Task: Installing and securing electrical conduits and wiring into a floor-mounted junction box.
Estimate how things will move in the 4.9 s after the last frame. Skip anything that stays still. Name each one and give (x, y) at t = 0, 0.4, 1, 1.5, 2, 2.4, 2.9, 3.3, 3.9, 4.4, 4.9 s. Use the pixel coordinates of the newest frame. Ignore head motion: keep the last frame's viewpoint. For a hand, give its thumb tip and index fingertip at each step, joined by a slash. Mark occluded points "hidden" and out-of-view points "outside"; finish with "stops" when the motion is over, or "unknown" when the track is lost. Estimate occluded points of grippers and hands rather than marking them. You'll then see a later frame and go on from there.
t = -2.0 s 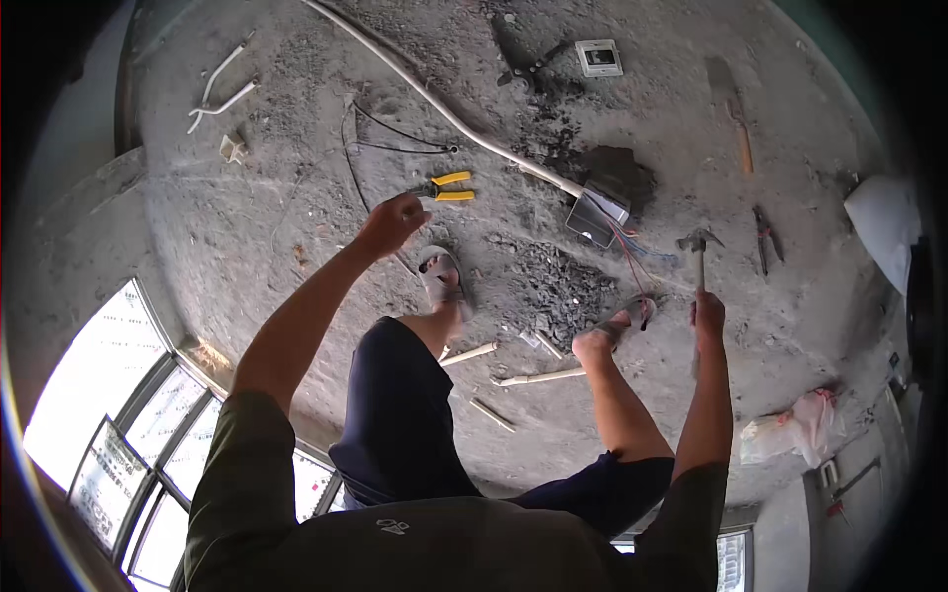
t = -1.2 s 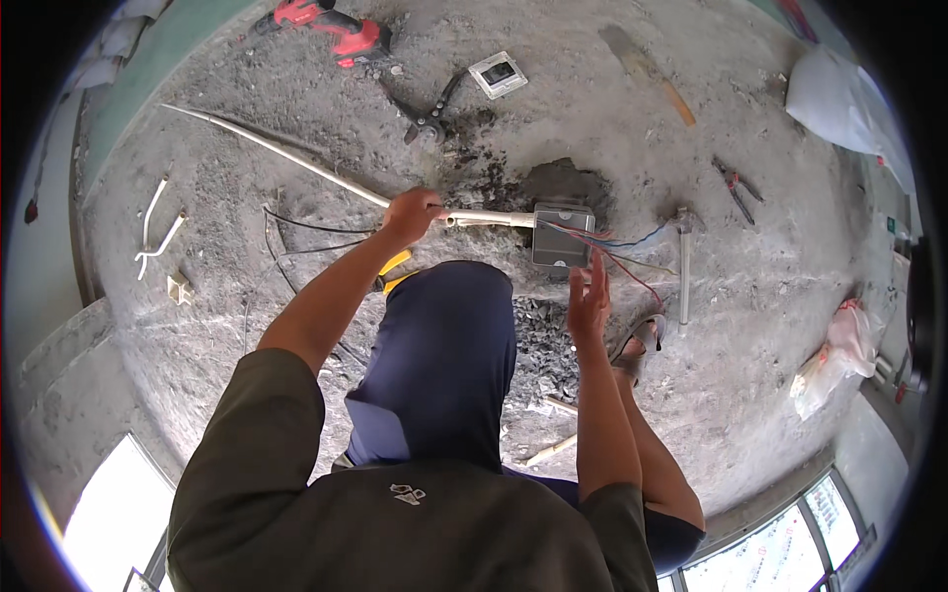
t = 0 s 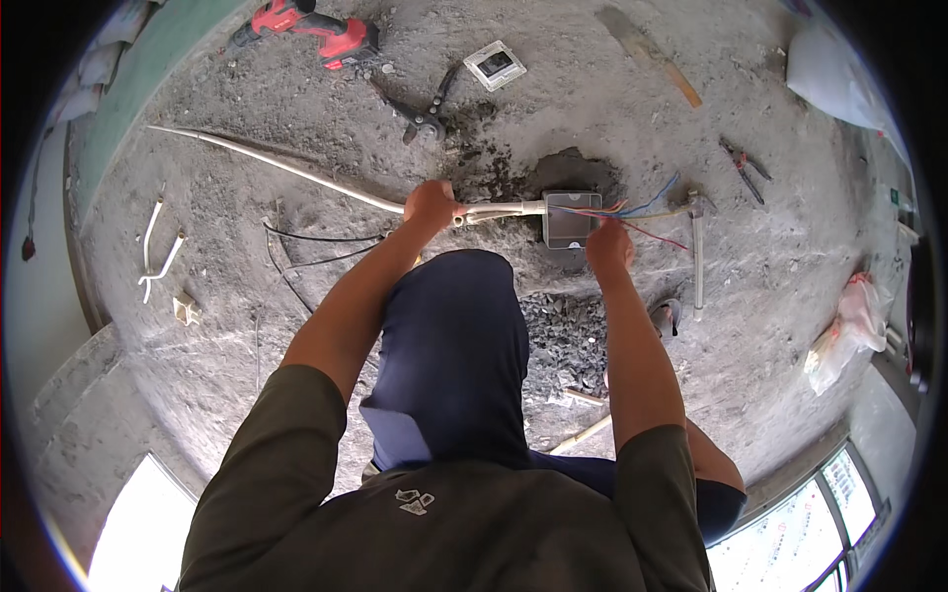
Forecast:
long bent white conduit: (348, 192) (344, 193) (344, 192) (341, 190) (342, 191) (339, 191) (340, 188) (341, 187) (391, 206) (393, 210) (386, 206)
grey metal junction box with colored wires: (572, 221) (570, 217) (571, 221) (573, 218) (576, 223) (583, 223) (587, 218) (593, 224) (590, 233) stops
left hand: (465, 210)/(448, 209) (462, 212)/(447, 212) (464, 212)/(449, 210) (463, 209)/(450, 209) (466, 212)/(452, 208) (463, 211)/(451, 210) (464, 214)/(453, 214) (485, 235)/(466, 234) (491, 225)/(474, 238) (485, 222)/(473, 231) (489, 220)/(479, 226)
right hand: (597, 231)/(599, 228) (539, 236)/(555, 187) (547, 239)/(555, 189) (540, 234)/(557, 193) (545, 230)/(551, 237) (520, 211)/(521, 211) (519, 212)/(520, 215) (525, 215)/(525, 218) (526, 211)/(526, 213) (527, 213)/(526, 214) (529, 217)/(533, 216)

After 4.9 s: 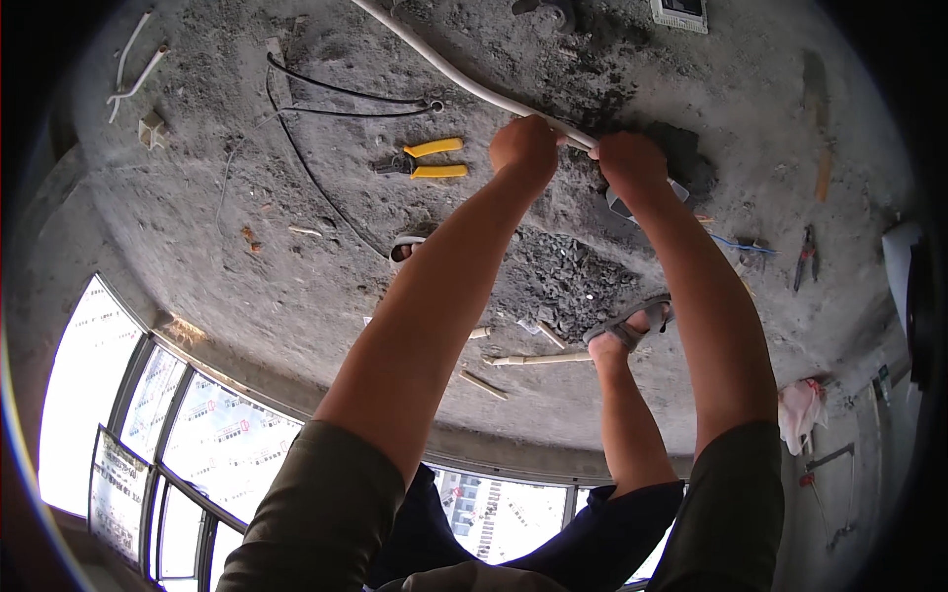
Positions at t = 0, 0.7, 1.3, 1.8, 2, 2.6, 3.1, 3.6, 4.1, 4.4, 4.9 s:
long bent white conduit: (450, 73) (421, 47) (392, 25) (389, 23) (387, 22) (392, 23) (390, 25) (394, 30) (398, 28) (402, 39) (410, 45)
grey metal junction box with colored wires: (649, 197) (653, 193) (659, 213) (665, 242) (659, 242) (661, 248) (660, 246) (658, 242) (667, 239) (673, 224) (666, 236)
left hand: (561, 141)/(546, 139) (486, 155)/(502, 158) (496, 96)/(494, 93) (487, 91)/(483, 92) (493, 93)/(482, 92) (511, 106)/(505, 96) (500, 100)/(500, 92) (560, 118)/(544, 138) (572, 115)/(583, 139) (560, 111)/(567, 129) (564, 111)/(569, 139)
right hand: (603, 160)/(607, 160) (602, 164)/(612, 164) (600, 156)/(605, 153) (597, 150)/(604, 142) (599, 150)/(606, 141) (602, 150)/(606, 140) (598, 149)/(604, 140) (599, 149)/(604, 140) (607, 146)/(607, 142) (616, 194)/(620, 201) (698, 289)/(717, 291)

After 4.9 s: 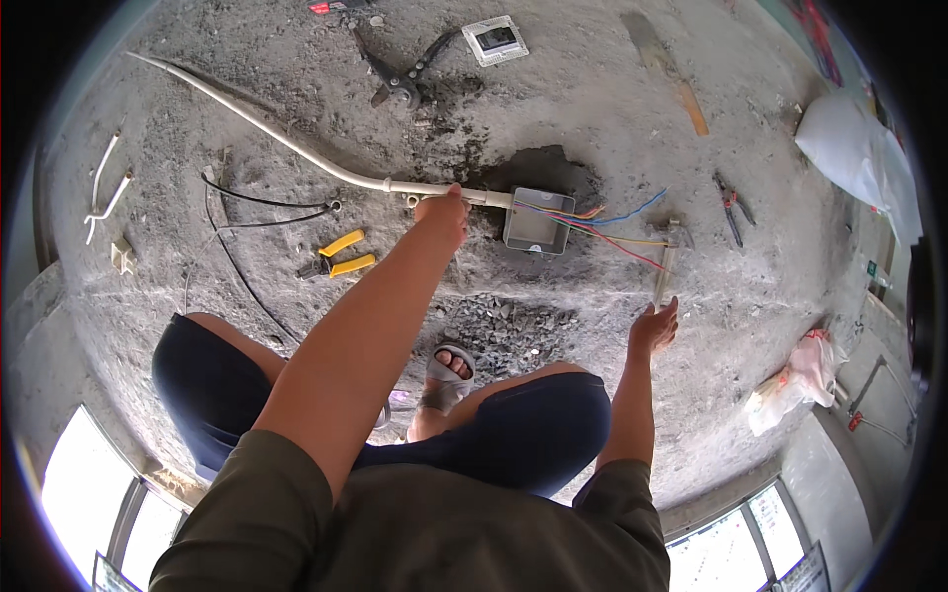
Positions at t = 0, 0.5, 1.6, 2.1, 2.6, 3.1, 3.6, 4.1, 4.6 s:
claw hammer with pale handle: (667, 269) (711, 290) (466, 191) (464, 191) (474, 186) (509, 196) (559, 243) (486, 234) (492, 217)
long bent white conduit: (314, 157) (321, 152) (348, 149) (345, 153) (352, 152) (346, 154) (328, 140) (322, 138) (318, 138)
grey metal junction box with colored wires: (539, 221) (526, 222) (487, 232) stops
left hand: (454, 182)/(464, 204) (468, 183)/(469, 196) (482, 181)/(477, 191) stops
right hand: (650, 303)/(670, 295) (692, 321)/(691, 319) (493, 207)/(509, 204) (493, 206)/(507, 203) (494, 200)/(511, 193) (525, 238)/(529, 244) (553, 286)/(541, 309) (482, 268)/(479, 285) (488, 251)/(491, 272)

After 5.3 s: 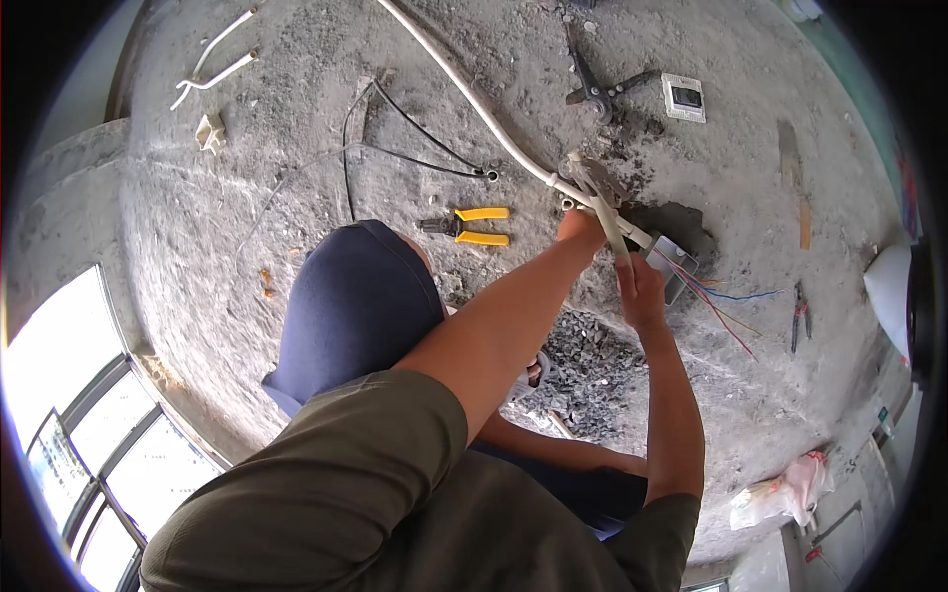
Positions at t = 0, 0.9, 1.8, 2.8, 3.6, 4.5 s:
claw hammer with pale handle: (610, 226) (604, 217) (602, 205) (630, 218) (634, 220) (767, 311)
right hand: (620, 257)/(625, 274) (614, 258)/(624, 263) (615, 249)/(628, 257) (633, 253)/(636, 257) (641, 262)/(652, 271) (745, 357)/(720, 383)

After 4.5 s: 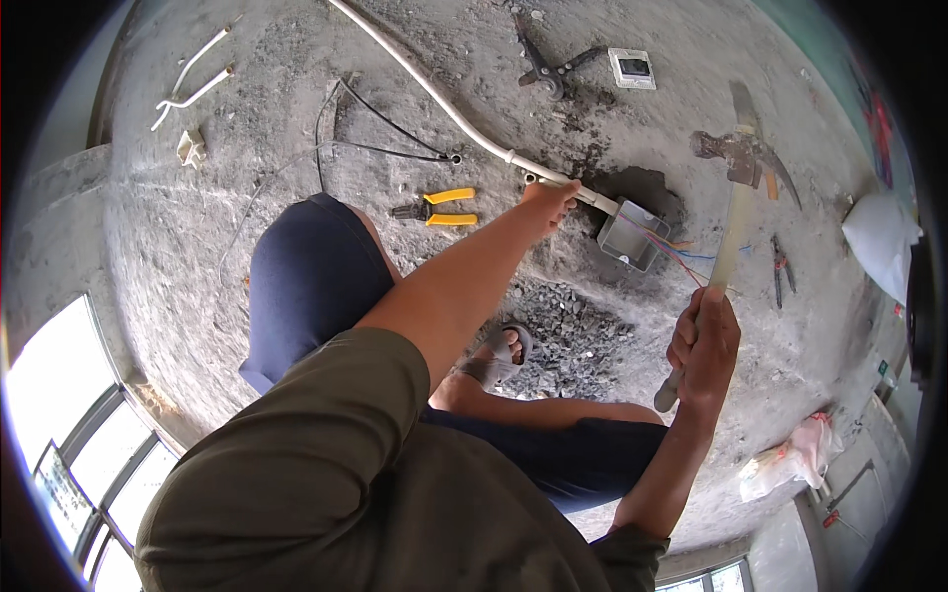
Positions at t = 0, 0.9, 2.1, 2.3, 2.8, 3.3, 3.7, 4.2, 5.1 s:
claw hammer with pale handle: (732, 237) (746, 264) (730, 361) (727, 366) (719, 361) (716, 360) (706, 353) (694, 351) (680, 343)
left hand: (578, 182)/(569, 205) (510, 100)/(510, 99) (578, 180)/(572, 176) (581, 186)/(579, 180) (579, 180)/(578, 173) (577, 188)/(576, 178) (577, 185)/(576, 176) (576, 194)/(573, 183) (573, 195)/(556, 187)
right hand: (719, 287)/(699, 318) (728, 295)/(705, 318) (702, 390)/(682, 412) (696, 396)/(678, 415) (687, 397)/(671, 416) (682, 398)/(669, 417) (677, 389)/(664, 412) (662, 390)/(651, 409) (652, 382)/(643, 400)

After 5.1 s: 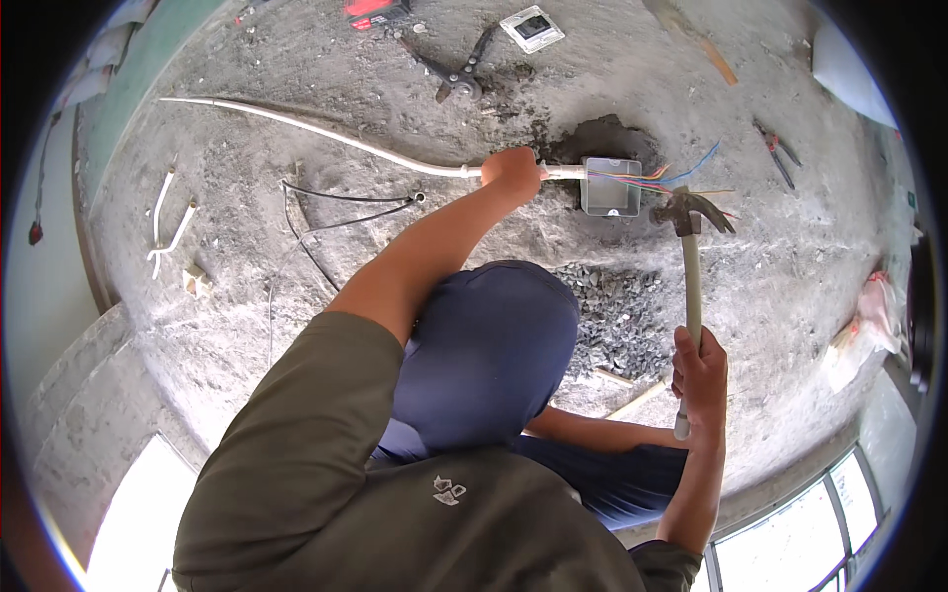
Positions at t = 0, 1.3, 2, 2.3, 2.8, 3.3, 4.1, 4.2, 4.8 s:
claw hammer with pale handle: (692, 284) (627, 284) (675, 280) (698, 294) (688, 286) stops
left hand: (543, 176)/(525, 174) (547, 167)/(546, 153) (543, 174)/(539, 168) (550, 166)/(547, 159) (549, 167)/(544, 161) (547, 168)/(543, 166) (548, 178)/(549, 172) (556, 161)/(559, 152) (536, 172)/(524, 162)
right hand: (681, 331)/(679, 351) (596, 284)/(595, 299) (668, 269)/(661, 280) (692, 291)/(706, 294) (579, 208)/(605, 185) (581, 209)/(593, 182) (586, 204)/(590, 177) stops

